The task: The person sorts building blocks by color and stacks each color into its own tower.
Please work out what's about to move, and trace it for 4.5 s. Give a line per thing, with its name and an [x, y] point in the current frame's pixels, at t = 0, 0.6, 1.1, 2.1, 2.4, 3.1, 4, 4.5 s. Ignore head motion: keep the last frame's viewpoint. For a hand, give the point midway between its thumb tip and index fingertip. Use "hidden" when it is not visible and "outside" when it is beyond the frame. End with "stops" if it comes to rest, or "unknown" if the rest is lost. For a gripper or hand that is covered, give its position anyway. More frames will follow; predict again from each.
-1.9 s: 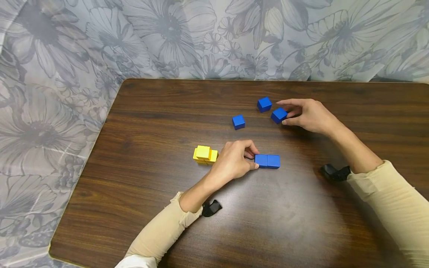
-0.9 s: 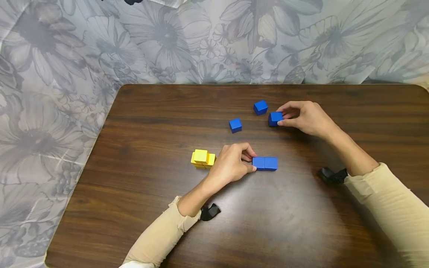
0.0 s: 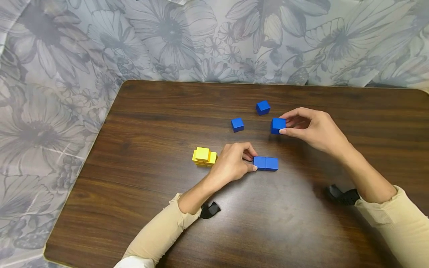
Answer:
blue cube block: [278, 126] [273, 138] [269, 148] [261, 159] stops
right hand: [287, 124] [283, 138] [279, 149] [272, 161] [272, 163] [271, 164] [281, 138] [283, 124]

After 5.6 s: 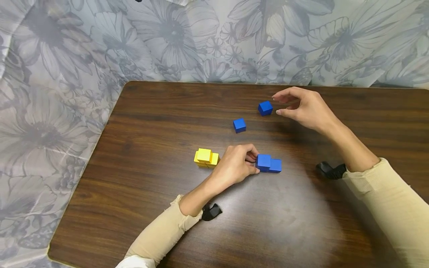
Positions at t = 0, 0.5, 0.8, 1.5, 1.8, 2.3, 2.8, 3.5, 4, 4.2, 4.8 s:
blue cube block: [265, 108] [265, 108] [265, 108] [265, 109] [265, 109] [266, 110] [271, 113] [278, 119] [282, 130] [283, 134] [283, 145]
right hand: [282, 104] [278, 103] [275, 102] [273, 105] [272, 107] [273, 109] [277, 110] [285, 118] [290, 130] [291, 135] [291, 147]

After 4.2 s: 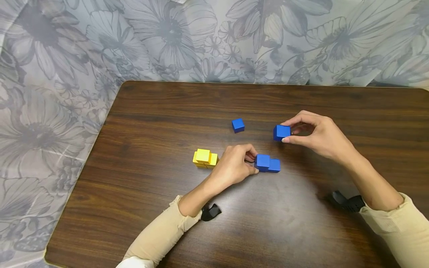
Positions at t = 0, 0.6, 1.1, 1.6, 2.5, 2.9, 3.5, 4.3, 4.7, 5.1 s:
blue cube block: [282, 133] [282, 145] [282, 153] [279, 159] [277, 162] stops
right hand: [289, 134] [290, 146] [289, 155] [286, 162] [284, 165] [282, 164] [285, 146] [268, 124] [259, 119] [251, 120]

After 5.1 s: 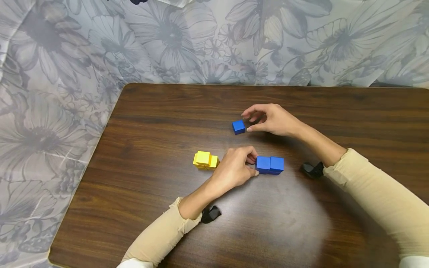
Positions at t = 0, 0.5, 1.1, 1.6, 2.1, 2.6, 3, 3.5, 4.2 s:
blue cube block: [239, 127] [238, 127] [241, 127] [248, 127] [257, 133] [270, 140] [275, 146] [276, 154] [275, 160]
right hand: [251, 122] [246, 125] [249, 126] [256, 125] [267, 133] [280, 140] [286, 148] [286, 156] [285, 162]

